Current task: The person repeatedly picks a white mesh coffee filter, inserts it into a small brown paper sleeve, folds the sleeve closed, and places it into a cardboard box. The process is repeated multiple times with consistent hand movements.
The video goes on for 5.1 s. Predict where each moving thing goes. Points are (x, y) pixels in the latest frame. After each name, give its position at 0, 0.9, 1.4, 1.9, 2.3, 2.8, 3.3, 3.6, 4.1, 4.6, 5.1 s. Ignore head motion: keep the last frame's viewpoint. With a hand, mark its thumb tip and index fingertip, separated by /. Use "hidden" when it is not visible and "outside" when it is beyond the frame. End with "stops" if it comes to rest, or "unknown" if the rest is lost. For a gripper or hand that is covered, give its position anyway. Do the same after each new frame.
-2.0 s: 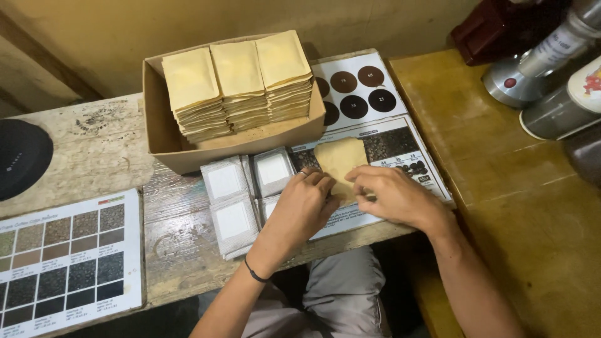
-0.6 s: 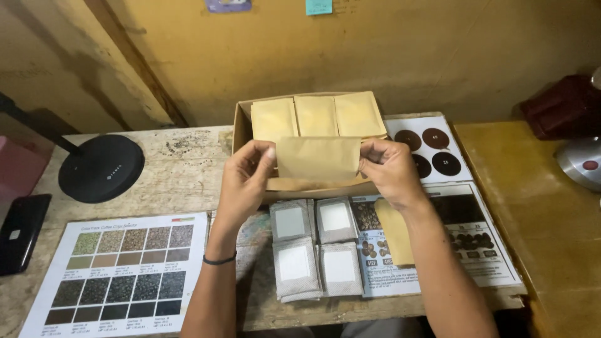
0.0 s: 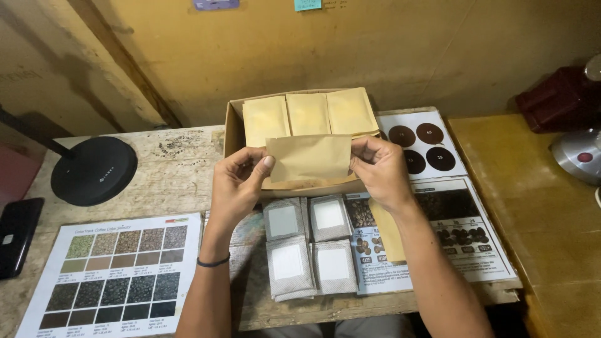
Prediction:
brown paper sleeve: (309, 158) (309, 155) (315, 151) (313, 153) (307, 157) (309, 130) (255, 164) stops
left hand: (274, 159)/(276, 161) (273, 156)/(275, 155) (281, 166)/(280, 170) (278, 164)/(278, 166) (269, 158)/(273, 160) (243, 147)/(251, 148) (244, 146)/(278, 144) (245, 144)/(265, 135) (244, 145)/(264, 132) (245, 147)/(268, 133) (241, 144)/(264, 129)
right hand: (337, 153)/(342, 151) (346, 148)/(344, 149) (352, 143)/(351, 146) (360, 141)/(344, 138) (371, 135)/(338, 143) (348, 173)/(332, 151) (287, 225)/(280, 201) (344, 159)/(340, 173) (321, 225)/(315, 219) (279, 282)/(298, 236) (285, 282)/(295, 246)

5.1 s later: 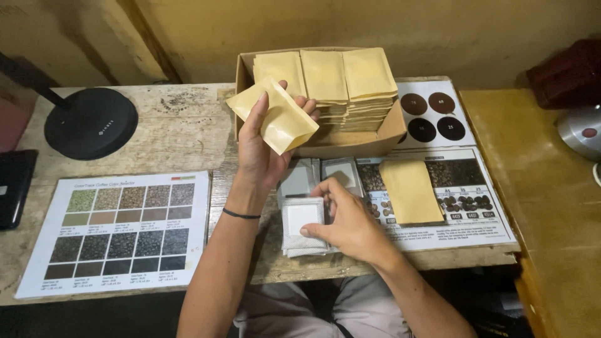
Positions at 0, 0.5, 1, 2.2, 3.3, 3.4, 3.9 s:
brown paper sleeve: (273, 115) (261, 109) (265, 106) (288, 112) (285, 120) stops
white mesh coffee filter: (304, 223) (335, 161) (326, 152) (330, 165) (324, 164) stops
left hand: (264, 93)/(284, 82) (249, 92)/(274, 85) (238, 79)/(275, 67) (269, 83)/(311, 75) (271, 94)/(260, 71) (271, 95)/(260, 71) (282, 100)/(262, 70)
right hand: (303, 238)/(312, 204) (331, 138)/(323, 142) (318, 127)/(314, 130) (318, 136)/(315, 142) (318, 150)/(336, 125) stops

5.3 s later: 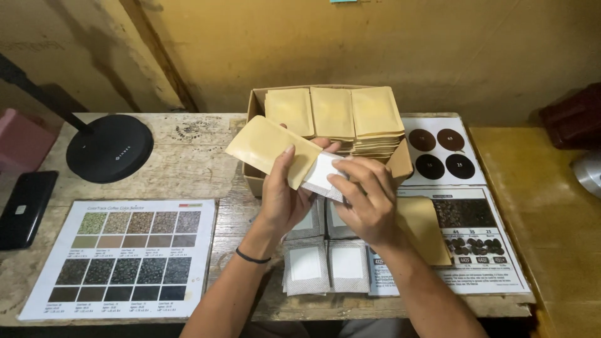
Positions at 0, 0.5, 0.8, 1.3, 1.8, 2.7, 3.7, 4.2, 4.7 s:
brown paper sleeve: (273, 152) (279, 156) (282, 160) (284, 160) (281, 158) (282, 160) (287, 163) (289, 161) (325, 141)
white mesh coffee filter: (321, 175) (324, 179) (323, 184) (316, 188) (302, 187) (299, 194) hidden hidden hidden
left hand: (294, 147)/(325, 137) (275, 146)/(301, 124) (267, 139)/(254, 115) (270, 139)/(288, 124) (266, 139)/(273, 120) (268, 139)/(269, 118) (275, 142)/(280, 122) (281, 143)/(289, 119) (328, 165)/(328, 147)
right hand: (331, 179)/(328, 178) (337, 185)/(325, 182) (332, 186)/(321, 189) (329, 183)/(318, 185) (316, 186)/(302, 181) (316, 190)/(303, 187) (319, 187)/(310, 187) (327, 190)/(315, 192) (335, 169)/(336, 183)

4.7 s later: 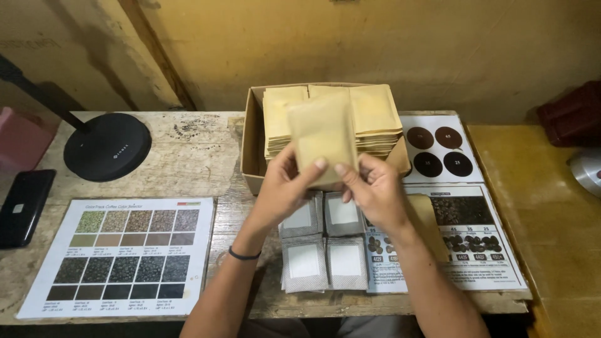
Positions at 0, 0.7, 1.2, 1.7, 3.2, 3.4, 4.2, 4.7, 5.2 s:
brown paper sleeve: (323, 138) (330, 132) (324, 138) (325, 138) (291, 107) stops
left hand: (326, 163)/(326, 144) (336, 163)/(329, 151) (332, 163)/(326, 156) (327, 161)/(316, 142) (291, 123)/(291, 107) (295, 125)/(295, 114) (392, 242)/(395, 236) (407, 266)/(403, 254) (416, 258)/(411, 244)
right hand: (333, 166)/(334, 180) (336, 156)/(340, 173) (343, 163)/(350, 178) (347, 157)/(352, 178) (363, 148)/(363, 168) (362, 148)/(363, 169) (429, 193)/(422, 183) (441, 270)/(433, 249) (450, 254)/(439, 248)

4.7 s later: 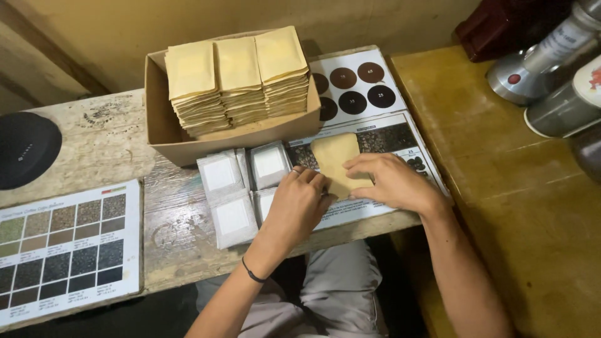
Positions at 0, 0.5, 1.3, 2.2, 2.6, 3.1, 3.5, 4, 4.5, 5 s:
brown paper sleeve: (340, 164) (337, 164) (221, 81) (206, 89) (208, 92) (210, 95) (200, 93) (213, 103) (225, 94) (230, 94)
left hand: (331, 199)/(325, 188) (322, 185)/(316, 173) (156, 63)/(160, 70) (227, 113)/(217, 106) (220, 107)/(219, 109) (218, 107)/(220, 110) (221, 110)/(221, 113) (227, 115)/(227, 115) (179, 89)/(183, 95) (179, 91)/(183, 94)
right hand: (352, 192)/(345, 176) (351, 174)/(342, 171) (252, 73)/(260, 79) (229, 106)/(224, 103) (226, 105)/(221, 102) (228, 106)/(221, 103) (234, 111)/(224, 98) (239, 114)/(235, 115) (255, 89)/(253, 99) (256, 86)/(256, 88)

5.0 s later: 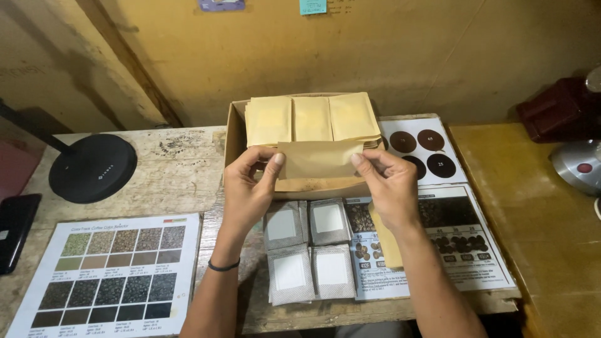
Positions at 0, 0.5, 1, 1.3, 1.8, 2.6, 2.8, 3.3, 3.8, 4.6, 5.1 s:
brown paper sleeve: (320, 160) (327, 155) (323, 156) (299, 163) (270, 168) (267, 173) (270, 173) (271, 170) (257, 165) (244, 158) (236, 154)
white mesh coffee filter: (284, 224) (284, 224) (284, 224) (284, 224) (284, 224) (284, 224) (284, 224) (284, 224) (283, 229) (276, 230) (294, 202)
left hand: (280, 155)/(283, 157) (279, 157)/(279, 151) (284, 160)/(282, 166) (259, 149)/(272, 135) (254, 150)/(259, 135) (240, 154)/(255, 136) (244, 154)/(255, 135) (240, 152)/(255, 133) (224, 149)/(239, 127) (208, 143)/(222, 124) (198, 142)/(210, 122)
right hand: (351, 159)/(348, 159) (365, 155)/(360, 158) (360, 157)/(357, 160) (327, 186)/(325, 184) (279, 233)/(283, 201) (264, 257)/(276, 208) (267, 254)/(275, 203) (350, 228)/(344, 219) (289, 234)/(301, 218) (277, 229)/(290, 219) (298, 180)/(293, 180)

